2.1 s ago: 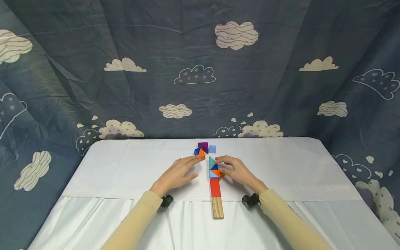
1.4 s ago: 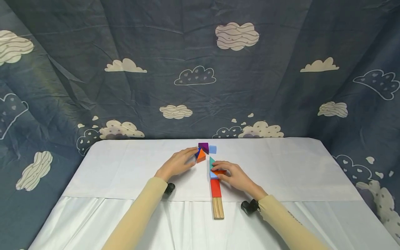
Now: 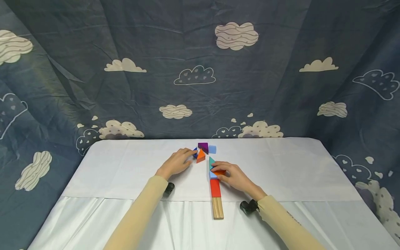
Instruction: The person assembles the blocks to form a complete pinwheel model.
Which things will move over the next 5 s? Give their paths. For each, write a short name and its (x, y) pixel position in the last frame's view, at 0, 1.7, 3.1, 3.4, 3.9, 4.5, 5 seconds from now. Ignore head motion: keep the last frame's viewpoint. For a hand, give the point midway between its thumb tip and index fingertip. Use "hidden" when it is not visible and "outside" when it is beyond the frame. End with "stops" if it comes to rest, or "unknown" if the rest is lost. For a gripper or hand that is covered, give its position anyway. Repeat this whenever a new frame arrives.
small dark blue triangular block: (195, 153) (190, 161) (190, 165) (193, 166) (196, 166) (197, 169) (200, 168)
left hand: (201, 155) (197, 160) (197, 165) (199, 166) (203, 167) stops

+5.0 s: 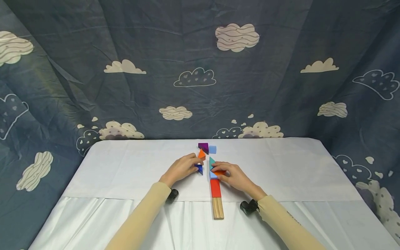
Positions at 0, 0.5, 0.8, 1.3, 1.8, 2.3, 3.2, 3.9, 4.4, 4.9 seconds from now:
small dark blue triangular block: (200, 169) (204, 167) (204, 168) (206, 168) stops
left hand: (207, 166) (210, 164) (207, 166) (207, 170) (209, 170) (209, 170) (210, 170) (205, 160) (207, 156) (207, 157)

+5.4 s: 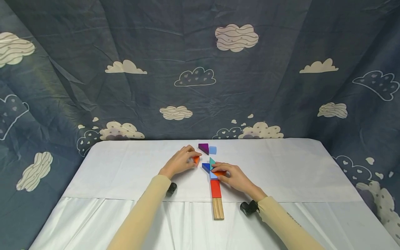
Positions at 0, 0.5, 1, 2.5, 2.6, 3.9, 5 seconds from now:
orange triangular block: (196, 160) (195, 162) (195, 164) (202, 169) stops
left hand: (205, 160) (204, 161) (202, 161) (208, 168) (207, 168) (206, 166) (209, 155)

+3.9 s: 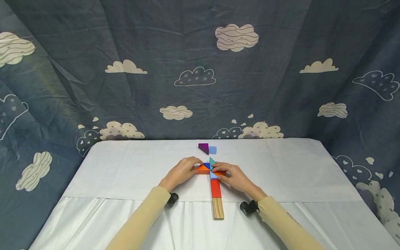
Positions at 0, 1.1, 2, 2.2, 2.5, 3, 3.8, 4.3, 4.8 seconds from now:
small light blue triangular block: (212, 150) (212, 150) (214, 151) (214, 151) (214, 151) (207, 153) (201, 157) (198, 160) (196, 161)
left hand: (206, 166) (209, 155) (215, 150) (214, 152) (214, 152) (210, 152) (208, 155) (204, 159) (204, 161)

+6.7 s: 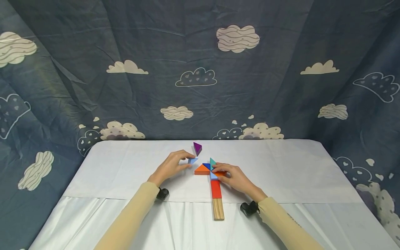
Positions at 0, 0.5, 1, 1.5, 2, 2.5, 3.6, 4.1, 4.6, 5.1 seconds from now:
small light blue triangular block: (192, 161) (196, 167) (201, 174) (204, 179) (203, 179) (204, 178) stops
left hand: (199, 161) (203, 167) (207, 176) (211, 179) (209, 179) (206, 182) (208, 180) (208, 178) (205, 165) (203, 156)

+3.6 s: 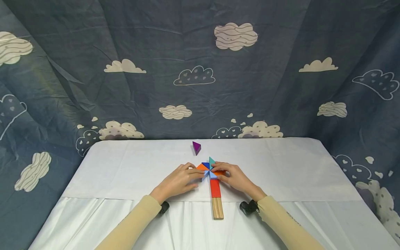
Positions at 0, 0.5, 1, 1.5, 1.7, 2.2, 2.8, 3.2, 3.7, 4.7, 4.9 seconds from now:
purple triangular block: (196, 148) (196, 148) (196, 148) (196, 148) (198, 149) (197, 149) (195, 152) (195, 154) (195, 156) (191, 158) (191, 160)
left hand: (207, 179) (207, 178) (204, 164) (202, 155) (201, 151) (201, 149) (201, 152) (200, 153) (201, 155) (196, 158) (196, 160)

